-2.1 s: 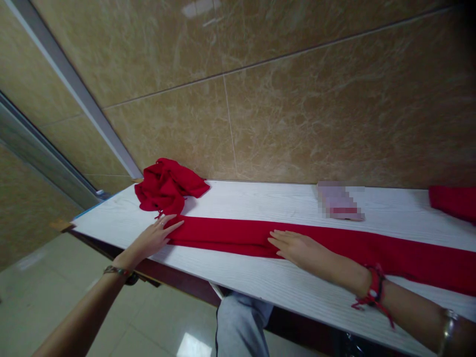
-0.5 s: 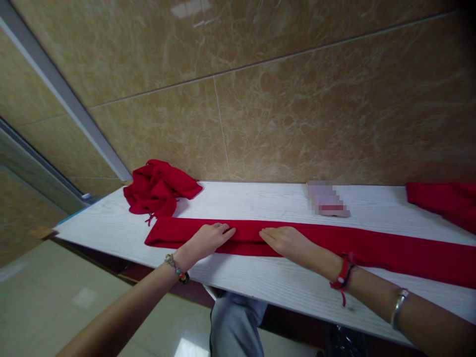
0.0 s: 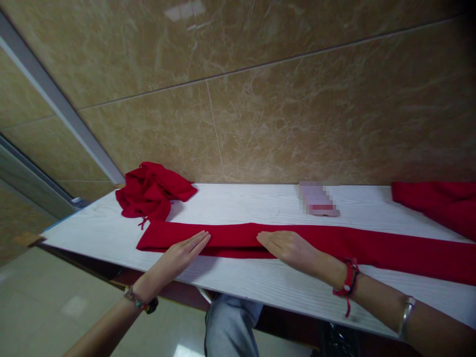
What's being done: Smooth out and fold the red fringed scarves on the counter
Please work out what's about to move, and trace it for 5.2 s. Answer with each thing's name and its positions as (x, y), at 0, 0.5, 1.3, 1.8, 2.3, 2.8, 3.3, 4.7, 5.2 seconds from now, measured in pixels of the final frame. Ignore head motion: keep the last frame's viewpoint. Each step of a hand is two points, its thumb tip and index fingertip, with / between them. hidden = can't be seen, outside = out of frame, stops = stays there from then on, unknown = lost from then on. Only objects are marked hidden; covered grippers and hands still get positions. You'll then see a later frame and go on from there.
long red fringed scarf: (312, 239) (312, 238) (305, 239) (305, 236) (305, 237) (304, 239) (293, 235) (313, 229) (315, 229)
left hand: (188, 251)/(210, 241) (194, 256)/(207, 245) (154, 220)/(149, 220) (162, 220)/(154, 209) (184, 231)/(189, 221) (198, 230)/(202, 218) (242, 240)/(250, 226) (432, 265)/(439, 251) (433, 269)/(444, 253)
right hand: (271, 246)/(257, 243) (266, 257)/(255, 249) (250, 259)/(241, 238) (249, 256)/(238, 238) (228, 251)/(225, 234) (239, 252)/(230, 235) (319, 246)/(303, 227) outside outside

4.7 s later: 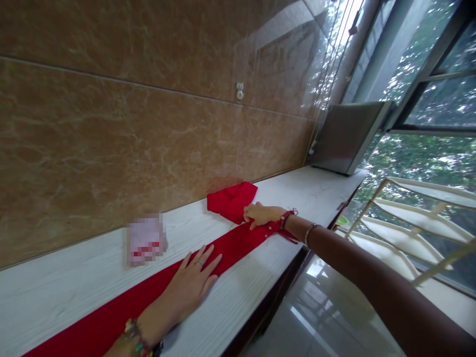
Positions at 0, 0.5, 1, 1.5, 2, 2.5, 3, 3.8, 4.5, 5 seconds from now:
long red fringed scarf: (145, 296) (147, 294) (141, 300) (139, 298) (106, 322) (102, 342) (89, 356) (95, 347) (99, 346) (106, 342)
left hand: (218, 276)/(223, 257) (218, 281)/(224, 258) (215, 283)/(219, 261) (198, 294)/(206, 269) (163, 311)/(178, 278) outside/(91, 319) outside unknown
right hand: (251, 228)/(248, 224) (253, 218)/(251, 216) (259, 207)/(254, 206) (273, 208)/(265, 204) (237, 238)/(229, 227) (146, 318)/(133, 302) outside/(109, 347) outside outside outside

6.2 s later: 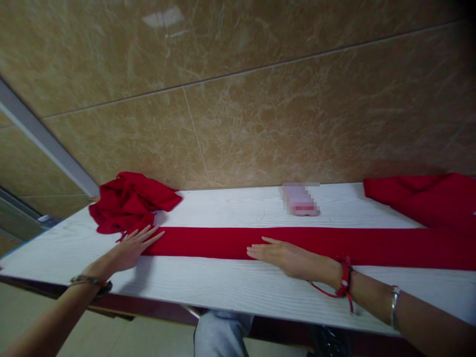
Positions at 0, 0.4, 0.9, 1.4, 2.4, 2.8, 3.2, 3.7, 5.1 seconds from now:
long red fringed scarf: (297, 239) (297, 239) (295, 239) (298, 237) (298, 236) (298, 237) (300, 235) (293, 240) (288, 243)
left hand: (133, 250)/(162, 234) (224, 265)/(235, 250) (239, 252)/(248, 249) (237, 241)/(240, 244) (244, 229)/(247, 229) (244, 225)/(246, 227) (234, 254)/(249, 248) (188, 248)/(197, 236) (140, 234)/(135, 223)
right hand: (273, 258)/(246, 257) (270, 260)/(249, 259) (275, 262)/(256, 256) (273, 257)/(261, 253) (274, 258)/(257, 250) (273, 257)/(256, 253) (272, 263)/(256, 252) (238, 266)/(225, 247) (209, 268)/(200, 253)

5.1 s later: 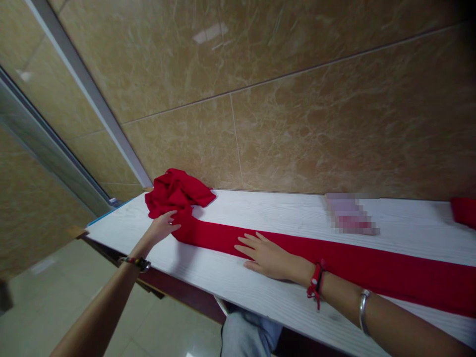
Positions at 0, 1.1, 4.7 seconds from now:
long red fringed scarf: (331, 258) (350, 257) (348, 233)
left hand: (183, 222)/(179, 212) (259, 212)/(257, 200) (278, 208)/(269, 217)
right hand: (244, 265)/(235, 249) (319, 217)/(317, 212) outside

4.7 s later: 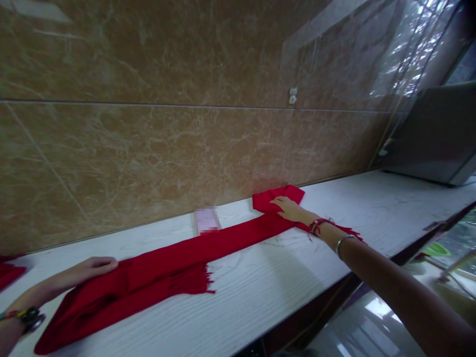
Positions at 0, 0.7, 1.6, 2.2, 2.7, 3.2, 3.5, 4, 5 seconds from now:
left hand: (124, 262)/(120, 275) (122, 270)/(125, 269) (38, 297)/(84, 248) outside outside outside (50, 329)/(70, 297) outside/(12, 320) outside
right hand: (280, 211)/(271, 203) (140, 267)/(135, 267) (153, 242)/(154, 245) (146, 251)/(146, 255) (143, 264)/(141, 262) (98, 323)/(88, 302) (97, 329)/(86, 310) (63, 349)/(53, 329) (67, 350)/(58, 333)

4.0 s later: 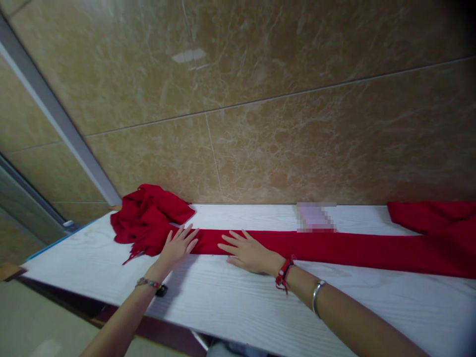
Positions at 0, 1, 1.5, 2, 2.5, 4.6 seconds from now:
long red fringed scarf: (303, 246) (302, 243) (302, 243) (302, 243) (302, 243) (298, 228)
left hand: (194, 243)/(198, 232) (126, 243)/(137, 234) (208, 240)/(209, 229) (239, 241)/(243, 230) (296, 238)/(296, 223) (277, 212)/(270, 218)
right hand: (229, 262)/(220, 247) (227, 263)/(220, 250) (235, 259)/(231, 241) (277, 261)/(270, 240) (418, 253)/(403, 231) (463, 203)/(463, 206)

